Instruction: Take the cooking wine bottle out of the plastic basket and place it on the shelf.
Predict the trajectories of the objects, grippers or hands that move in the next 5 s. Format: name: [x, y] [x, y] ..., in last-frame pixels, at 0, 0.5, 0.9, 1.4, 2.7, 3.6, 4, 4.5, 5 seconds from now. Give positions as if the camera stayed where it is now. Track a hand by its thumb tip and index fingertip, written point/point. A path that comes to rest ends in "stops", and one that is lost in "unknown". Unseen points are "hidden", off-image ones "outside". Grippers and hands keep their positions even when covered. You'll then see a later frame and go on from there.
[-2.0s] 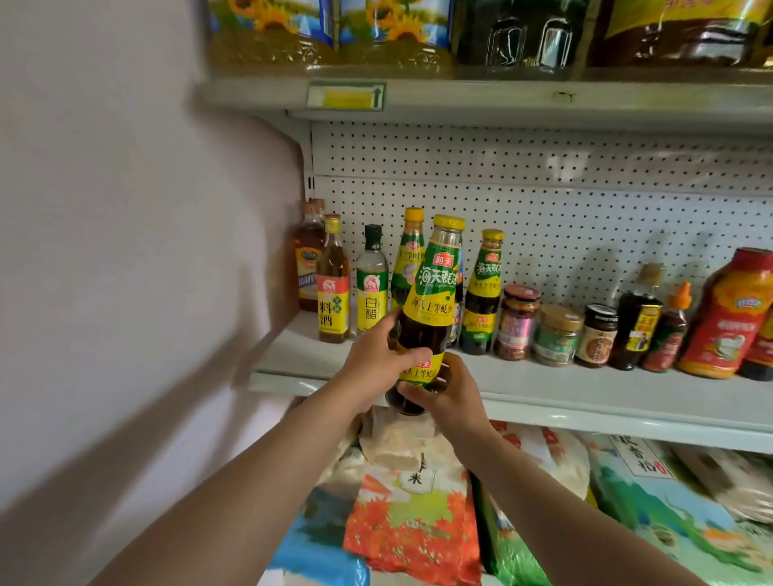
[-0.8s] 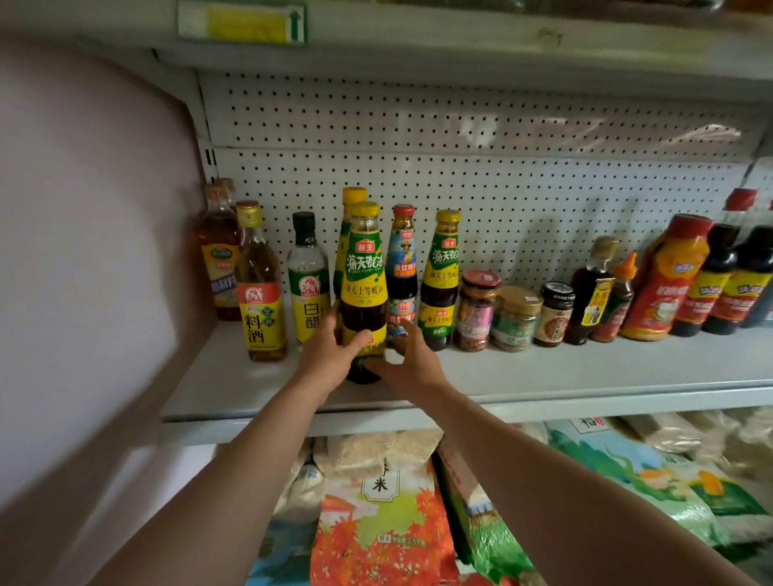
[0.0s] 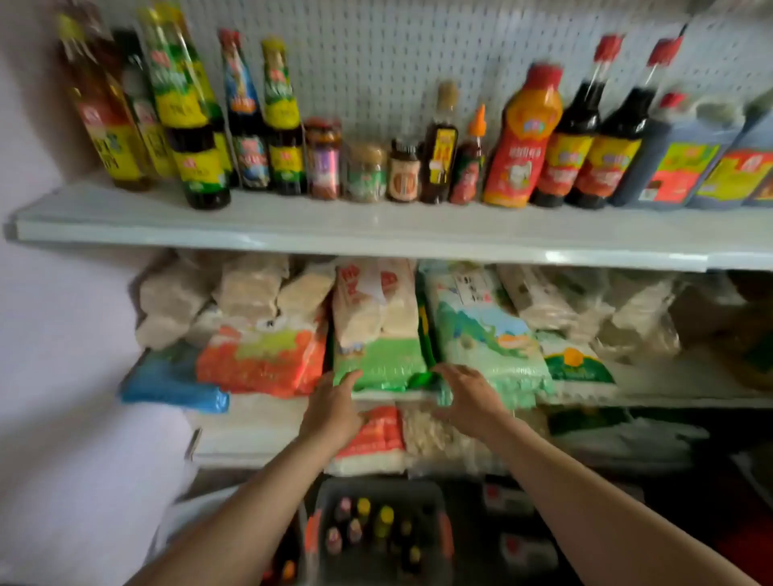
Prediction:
amber cooking wine bottle: hidden [415, 546] [415, 546] [415, 561] [368, 412] [69, 125] [44, 115] [43, 108] [45, 108]
left hand: [370, 414]/[361, 367] [397, 513]/[390, 475] [401, 558]/[390, 534] [419, 575]/[417, 554] [381, 338]/[378, 344] [111, 140]/[100, 93] [84, 132]/[77, 95] [79, 125]/[70, 88] [85, 126]/[77, 105]
right hand: [430, 412]/[432, 368] [449, 514]/[456, 478] [434, 561]/[448, 550] [440, 572]/[447, 569] [374, 458]/[382, 417] [116, 185]/[128, 158] [90, 176]/[105, 156] [88, 165]/[108, 165] [93, 173]/[121, 170]

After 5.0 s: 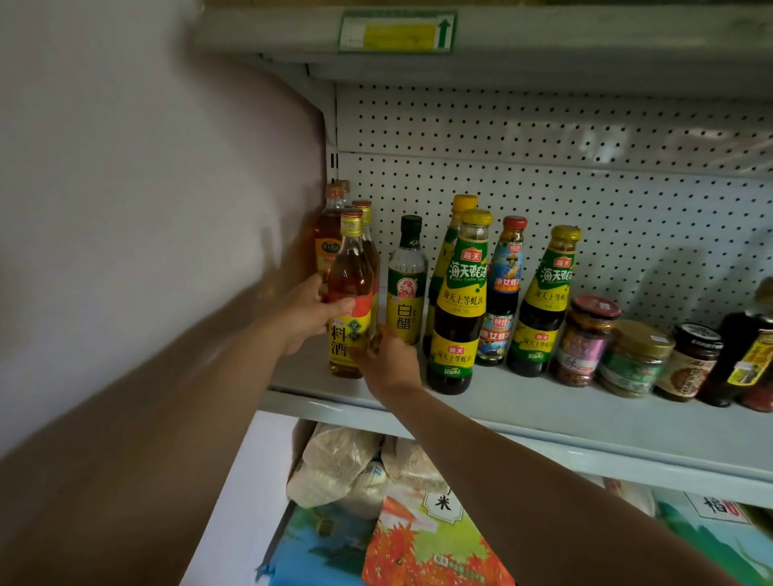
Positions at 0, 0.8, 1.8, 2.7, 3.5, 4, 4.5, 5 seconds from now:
amber cooking wine bottle: outside outside outside outside outside outside [375, 343] [342, 317]
left hand: [357, 302]/[343, 276] [518, 477]/[477, 433] outside outside outside outside [378, 405]/[372, 358] [344, 357]/[339, 329]
right hand: [350, 347]/[368, 340] [595, 500]/[598, 432] outside outside outside outside [366, 406]/[386, 361] [330, 364]/[348, 334]

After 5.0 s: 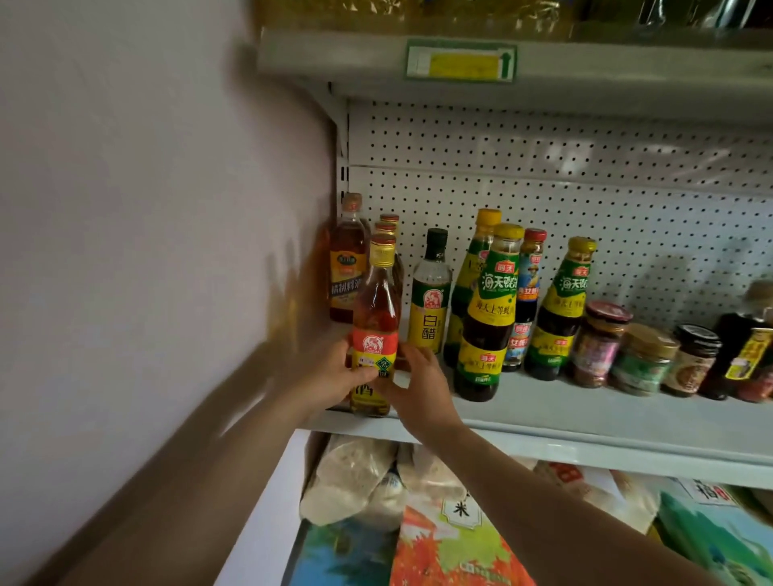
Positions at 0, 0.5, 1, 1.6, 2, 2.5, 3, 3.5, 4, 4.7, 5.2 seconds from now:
amber cooking wine bottle: [376, 329] [374, 326] [376, 328] [378, 318] [380, 314] [383, 301] [383, 289] [384, 294] [384, 300] [380, 292] [378, 286]
amber cooking wine bottle: [391, 225] [391, 225] [391, 225] hidden hidden hidden hidden [381, 211] [380, 210] [382, 207] [382, 202]
left hand: [381, 368]/[376, 341] [386, 351]/[365, 318] [391, 298]/[363, 253] [400, 241]/[400, 203] [401, 211]/[404, 208] [406, 211]/[402, 204] [400, 208]/[390, 179] [392, 322]/[379, 299] [392, 331]/[374, 306] [388, 322]/[372, 301] [385, 314]/[372, 295]
right hand: [369, 376]/[382, 345] [371, 382]/[386, 343] [373, 377]/[392, 343] [370, 380]/[385, 352] [374, 369]/[387, 344] [378, 353]/[392, 330] [393, 311]/[403, 306] [384, 215]/[389, 200] [377, 225]/[379, 212] [377, 218]/[378, 209] [377, 209]/[376, 210]

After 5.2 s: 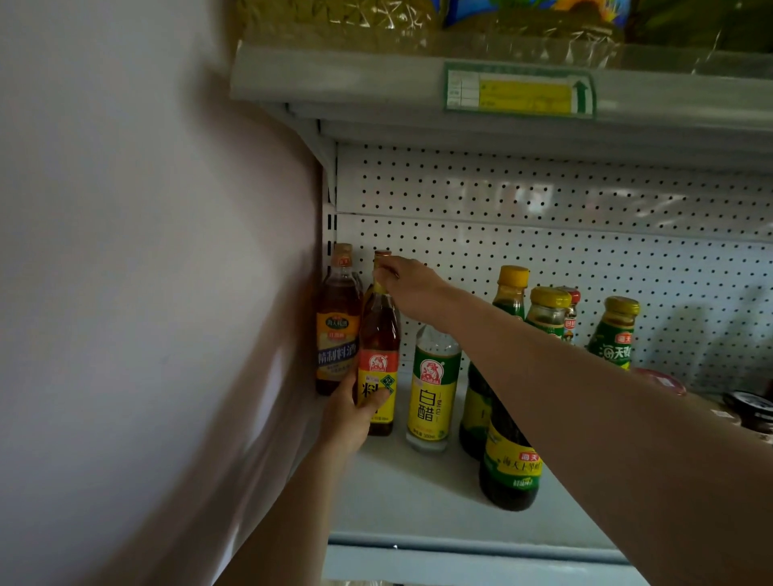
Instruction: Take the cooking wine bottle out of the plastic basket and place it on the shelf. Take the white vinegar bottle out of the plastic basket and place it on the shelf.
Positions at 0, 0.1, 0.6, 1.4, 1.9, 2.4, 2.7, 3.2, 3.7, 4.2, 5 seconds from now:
left hand: [387, 390]/[368, 364] [387, 388]/[367, 361] [386, 385]/[365, 357] [387, 376]/[366, 350] [386, 378]/[365, 349] [385, 377]/[365, 358] [376, 385]/[351, 377] [596, 552]/[526, 491] outside outside outside
right hand: [378, 267]/[375, 265] [372, 265]/[374, 266] [378, 244]/[381, 253] [368, 254]/[382, 250] [359, 294]/[378, 257] [389, 284]/[395, 259] [425, 314]/[424, 272] [710, 578]/[659, 474] outside outside outside

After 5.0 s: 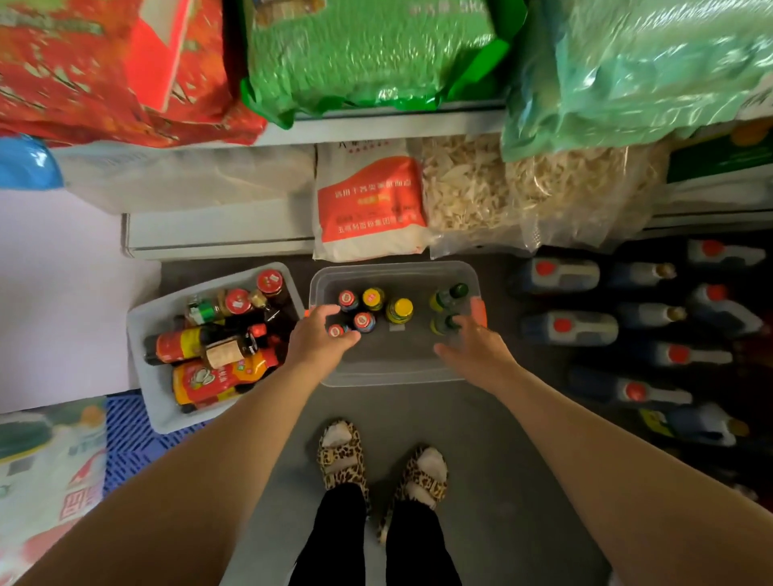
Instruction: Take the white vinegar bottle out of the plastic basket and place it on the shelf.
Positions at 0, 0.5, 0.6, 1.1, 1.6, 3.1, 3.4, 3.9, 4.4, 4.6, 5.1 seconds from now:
clear white vinegar bottle: [444, 324] [444, 324] [444, 324] [444, 324] [452, 323] [465, 311] [565, 153] hidden hidden hidden hidden
left hand: [359, 330]/[340, 308] [384, 331]/[373, 317] [392, 332]/[379, 317] [424, 324]/[406, 325] [460, 334]/[456, 312] [489, 241]/[474, 236] unknown
right hand: [435, 344]/[454, 319] [429, 326]/[432, 340] [438, 329]/[442, 344] [471, 329]/[476, 337] [475, 333]/[477, 338] [453, 367]/[471, 315] [484, 327]/[513, 214] unknown

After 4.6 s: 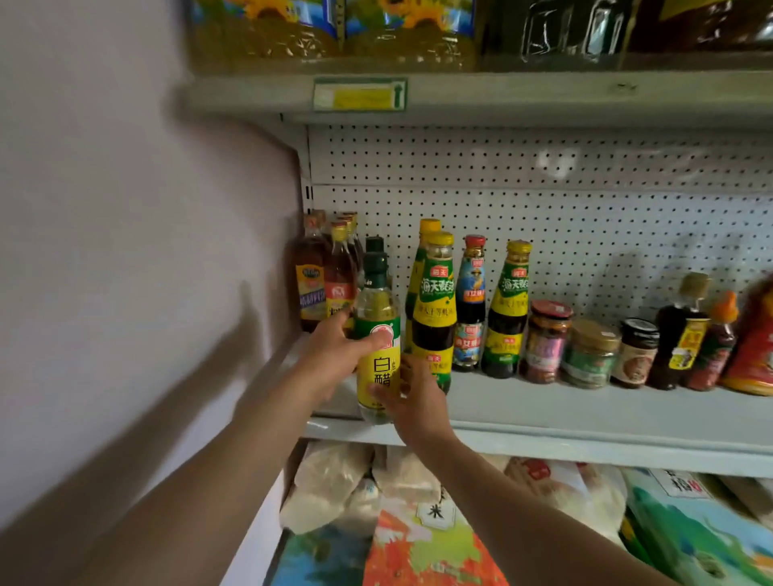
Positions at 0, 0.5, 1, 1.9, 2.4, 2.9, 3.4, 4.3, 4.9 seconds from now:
clear white vinegar bottle: [377, 341] [371, 326] [372, 327] [372, 326] [372, 326] [371, 325] [371, 325] [368, 330] [368, 330]
clear white vinegar bottle: [374, 246] [374, 246] [374, 246] [358, 275] [360, 278] [371, 272] [384, 285] [384, 285] hidden
left hand: [393, 335]/[375, 313] [381, 323]/[366, 301] [358, 240]/[358, 240] [383, 238]/[382, 242] [387, 238]/[381, 241] [391, 237]/[381, 239] [373, 236]/[368, 246] [457, 445]/[423, 422] outside
right hand: [370, 388]/[392, 364] [362, 370]/[384, 349] [361, 373]/[384, 353] [361, 375]/[382, 357] [361, 373]/[384, 357] [362, 373]/[385, 358] [361, 372]/[384, 356] [544, 485]/[547, 444] outside

